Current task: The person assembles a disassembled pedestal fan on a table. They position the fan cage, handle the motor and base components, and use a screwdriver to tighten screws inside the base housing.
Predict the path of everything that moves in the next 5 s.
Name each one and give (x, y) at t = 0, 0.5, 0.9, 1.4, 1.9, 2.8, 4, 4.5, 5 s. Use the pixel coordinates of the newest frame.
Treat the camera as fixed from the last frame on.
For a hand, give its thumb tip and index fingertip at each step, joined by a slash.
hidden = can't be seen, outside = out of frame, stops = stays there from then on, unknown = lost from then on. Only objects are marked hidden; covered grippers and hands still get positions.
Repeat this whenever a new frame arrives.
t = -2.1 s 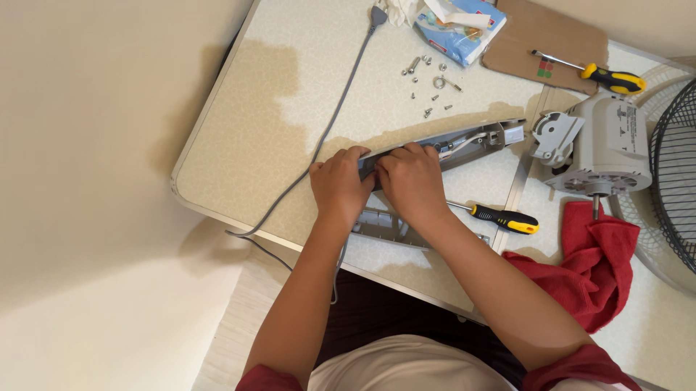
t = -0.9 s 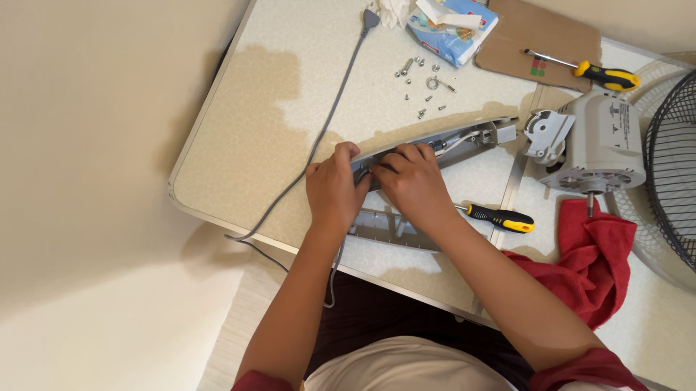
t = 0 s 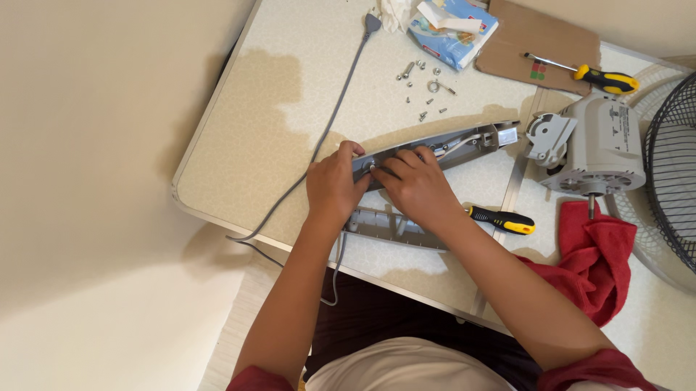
left hand: (369, 176)/(357, 154) (369, 175)/(357, 154) (372, 176)/(357, 153) (368, 181)/(363, 169) (367, 178)/(365, 167) (365, 177)/(358, 171) (365, 174)/(363, 166) (366, 176)/(362, 170) (370, 170)/(358, 131)

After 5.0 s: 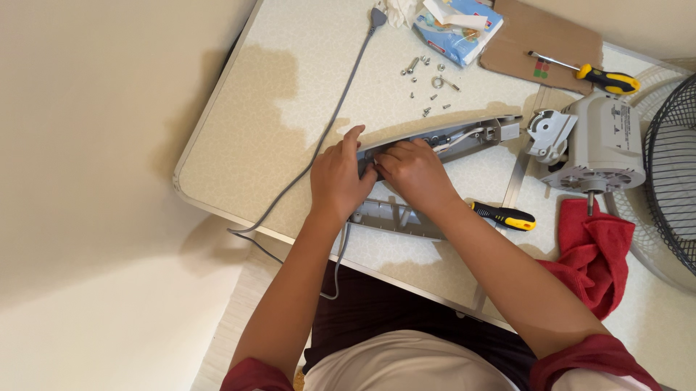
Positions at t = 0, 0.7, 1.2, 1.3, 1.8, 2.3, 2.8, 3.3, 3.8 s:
left hand: (371, 165)/(360, 125) (374, 167)/(361, 136) (371, 171)/(364, 136) (370, 169)/(366, 135) (370, 167)/(368, 141) stops

